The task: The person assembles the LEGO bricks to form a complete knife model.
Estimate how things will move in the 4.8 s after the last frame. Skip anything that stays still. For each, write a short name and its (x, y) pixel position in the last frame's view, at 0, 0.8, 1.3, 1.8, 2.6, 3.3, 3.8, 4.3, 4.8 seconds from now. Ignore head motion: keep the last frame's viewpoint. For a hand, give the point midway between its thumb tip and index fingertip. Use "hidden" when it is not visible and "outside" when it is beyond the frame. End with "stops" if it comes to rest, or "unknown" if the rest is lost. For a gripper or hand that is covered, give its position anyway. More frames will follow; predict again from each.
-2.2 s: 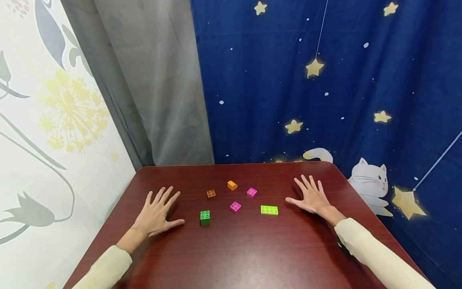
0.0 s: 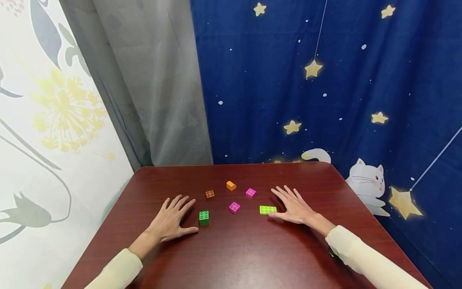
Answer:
long lime green LEGO brick: (268, 210) (268, 210) (268, 210) (267, 210) (267, 210) (255, 205) (242, 205) (226, 206) (218, 209)
left hand: (192, 215) (198, 217) (200, 218) (201, 219) (204, 219) stops
right hand: (267, 202) (263, 206) (262, 207) (261, 209) (260, 212) (248, 207) (235, 208) (220, 209) (211, 211)

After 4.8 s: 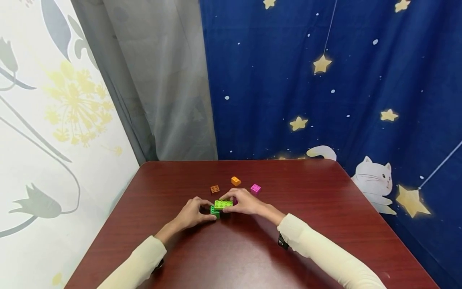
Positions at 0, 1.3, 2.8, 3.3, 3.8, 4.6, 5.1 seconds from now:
long lime green LEGO brick: (224, 205) (215, 208) stops
right hand: (217, 207) (208, 209) (210, 205) (218, 203) (233, 200) (235, 203) (234, 204)

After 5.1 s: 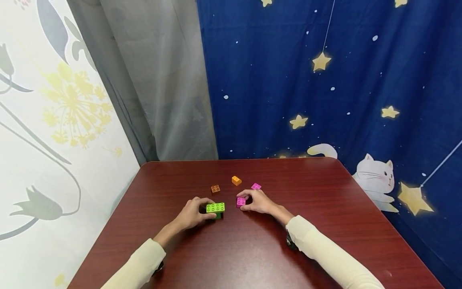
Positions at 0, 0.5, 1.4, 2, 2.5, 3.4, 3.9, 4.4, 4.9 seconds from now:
pink square LEGO brick: (241, 201) (239, 200) (227, 200) (217, 202) stops
right hand: (235, 203) (233, 201) (220, 203) (210, 204) stops

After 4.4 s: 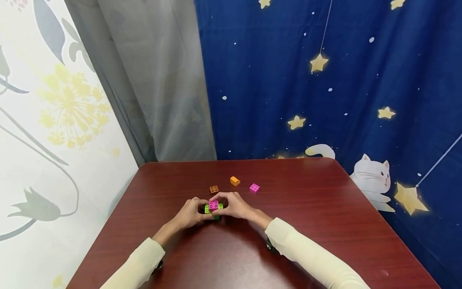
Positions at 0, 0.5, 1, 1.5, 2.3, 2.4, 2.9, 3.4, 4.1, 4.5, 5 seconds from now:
brown square LEGO brick: (214, 189) (214, 189) (214, 189) (214, 189) (214, 189) (214, 189) (215, 190) (223, 187) (224, 189) (221, 193) (214, 196)
right hand: (207, 208) (207, 206) (213, 193) (218, 189) (212, 188) (212, 188) (213, 189) (220, 188) (222, 191) (219, 196) (212, 199)

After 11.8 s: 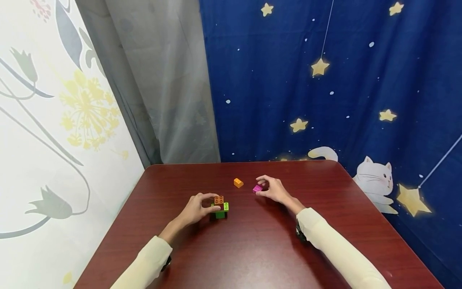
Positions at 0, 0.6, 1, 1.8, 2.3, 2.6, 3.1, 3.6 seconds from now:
pink square LEGO brick: (258, 189) (258, 189) (259, 189) (253, 190) (245, 191) (238, 191) (227, 194) (222, 196)
right hand: (252, 188) (253, 189) (254, 189) (247, 191) (239, 192) (233, 193) (221, 195) (216, 197)

